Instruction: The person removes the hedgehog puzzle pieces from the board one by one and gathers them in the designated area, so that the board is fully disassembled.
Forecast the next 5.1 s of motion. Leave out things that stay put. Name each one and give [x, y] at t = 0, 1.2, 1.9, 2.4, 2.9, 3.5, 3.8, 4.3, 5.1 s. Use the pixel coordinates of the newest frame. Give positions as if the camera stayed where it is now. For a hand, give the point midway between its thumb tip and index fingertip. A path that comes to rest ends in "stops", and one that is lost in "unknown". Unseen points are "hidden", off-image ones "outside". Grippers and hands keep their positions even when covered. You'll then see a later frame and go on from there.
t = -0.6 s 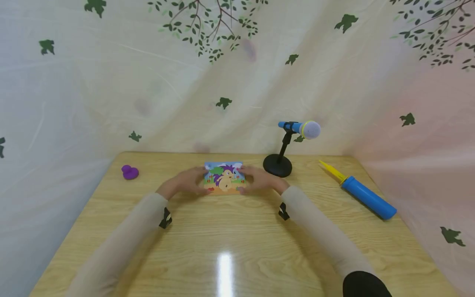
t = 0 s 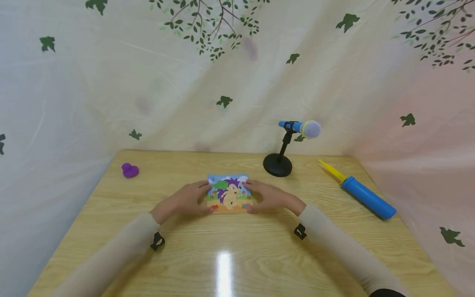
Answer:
hedgehog puzzle board: [229, 194] [239, 204] stops
blue and green corner puzzle piece: [215, 181] [224, 190] stops
purple and green puzzle piece: [228, 181] [238, 190] stops
corner puzzle piece with red apple: [240, 181] [252, 190] stops
left hand: [213, 197] [222, 207] [226, 194] stops
right hand: [247, 196] [256, 203] stops

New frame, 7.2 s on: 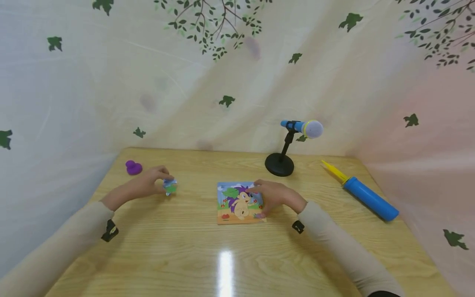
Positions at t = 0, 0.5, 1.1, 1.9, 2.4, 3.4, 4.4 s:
blue and green corner puzzle piece: [170, 186] [146, 189] stops
left hand: [172, 186] [148, 190] [146, 190] [168, 181] [225, 185] [240, 193] [242, 193]

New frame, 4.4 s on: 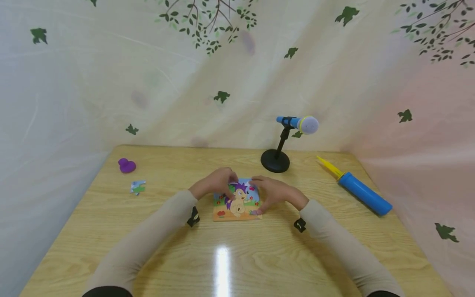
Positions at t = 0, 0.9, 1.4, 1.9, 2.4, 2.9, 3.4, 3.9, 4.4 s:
purple and green puzzle piece: [237, 185] [237, 185] [237, 185] [235, 184] [236, 184] [235, 185] [235, 184] [232, 184] [209, 179]
left hand: [238, 190] [238, 189] [239, 189] [235, 185] [235, 185] [235, 185] [234, 186] [230, 183] [206, 178]

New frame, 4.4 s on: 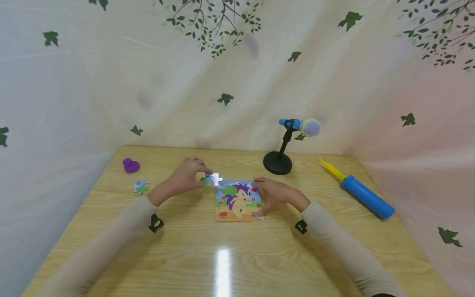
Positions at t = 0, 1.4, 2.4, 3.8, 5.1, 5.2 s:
purple and green puzzle piece: [212, 180] [160, 184] stops
left hand: [209, 179] [157, 184] [158, 186] [234, 184] [250, 190] [251, 190]

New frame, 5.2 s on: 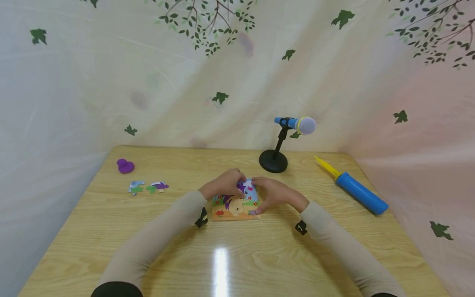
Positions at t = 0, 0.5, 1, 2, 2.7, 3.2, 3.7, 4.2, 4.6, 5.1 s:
corner puzzle piece with red apple: [248, 186] [247, 186] [247, 186] [247, 184] [246, 184] [233, 179] [196, 181] [179, 185] stops
left hand: [247, 189] [246, 188] [246, 188] [247, 182] [245, 180] [230, 174] [194, 176] [178, 181] stops

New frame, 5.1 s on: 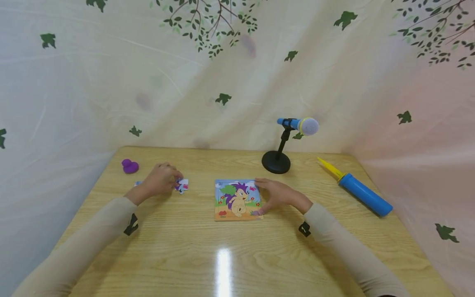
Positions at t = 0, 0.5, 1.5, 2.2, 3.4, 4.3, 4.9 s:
left hand: [180, 182] [181, 183] [199, 178] [225, 199] stops

